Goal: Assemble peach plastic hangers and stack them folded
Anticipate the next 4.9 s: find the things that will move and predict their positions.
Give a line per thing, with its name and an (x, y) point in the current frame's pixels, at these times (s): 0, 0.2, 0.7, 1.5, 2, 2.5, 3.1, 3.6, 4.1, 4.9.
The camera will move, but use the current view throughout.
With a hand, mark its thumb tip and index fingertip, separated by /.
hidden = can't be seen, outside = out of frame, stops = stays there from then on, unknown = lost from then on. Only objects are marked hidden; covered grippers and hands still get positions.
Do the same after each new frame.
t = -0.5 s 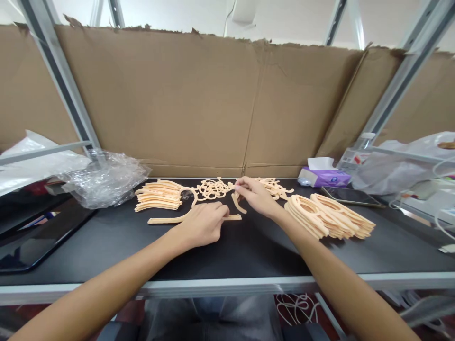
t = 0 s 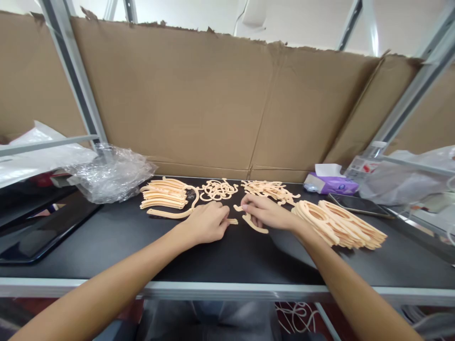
peach plastic hanger with hook: (193, 209) (190, 211) (191, 214) (194, 210) (196, 209) (195, 211) (193, 210) (198, 215) (194, 216) (212, 222)
peach notched hanger end piece: (250, 221) (255, 224) (250, 215) (249, 225) (250, 226) (248, 224) (248, 223) (259, 225) (261, 226) (276, 229)
peach notched hanger end piece: hidden hidden hidden hidden hidden hidden hidden hidden (260, 203) (199, 189)
left hand: (227, 221)/(223, 223) (225, 218)/(222, 222) (225, 219)/(227, 221) (229, 222)/(229, 226) (230, 224)/(230, 226) (229, 223)/(231, 228) (230, 221)/(230, 225) (234, 224)/(236, 227) (212, 216)/(216, 210) (204, 231)/(200, 232)
right hand: (243, 208)/(244, 213) (247, 210)/(247, 215) (241, 214)/(242, 222) (244, 221)/(247, 230) (243, 223)/(250, 231) (244, 221)/(244, 228) (244, 221)/(243, 228) (270, 203)/(265, 205) (278, 205)/(273, 205) (210, 193)/(203, 194)

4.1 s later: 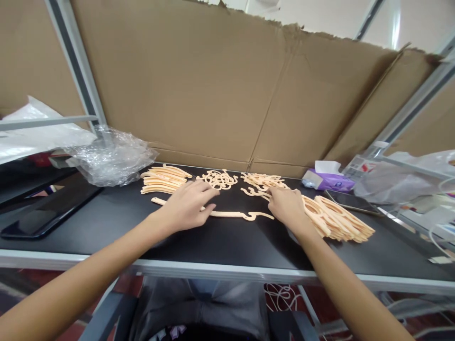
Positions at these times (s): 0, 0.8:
peach plastic hanger with hook: (193, 204) (209, 210)
peach notched hanger end piece: (258, 215) (272, 219)
peach notched hanger end piece: (257, 194) (200, 177)
left hand: (211, 204)/(215, 198) (203, 217)/(199, 218)
right hand: (275, 197)/(270, 197) (211, 181)/(204, 182)

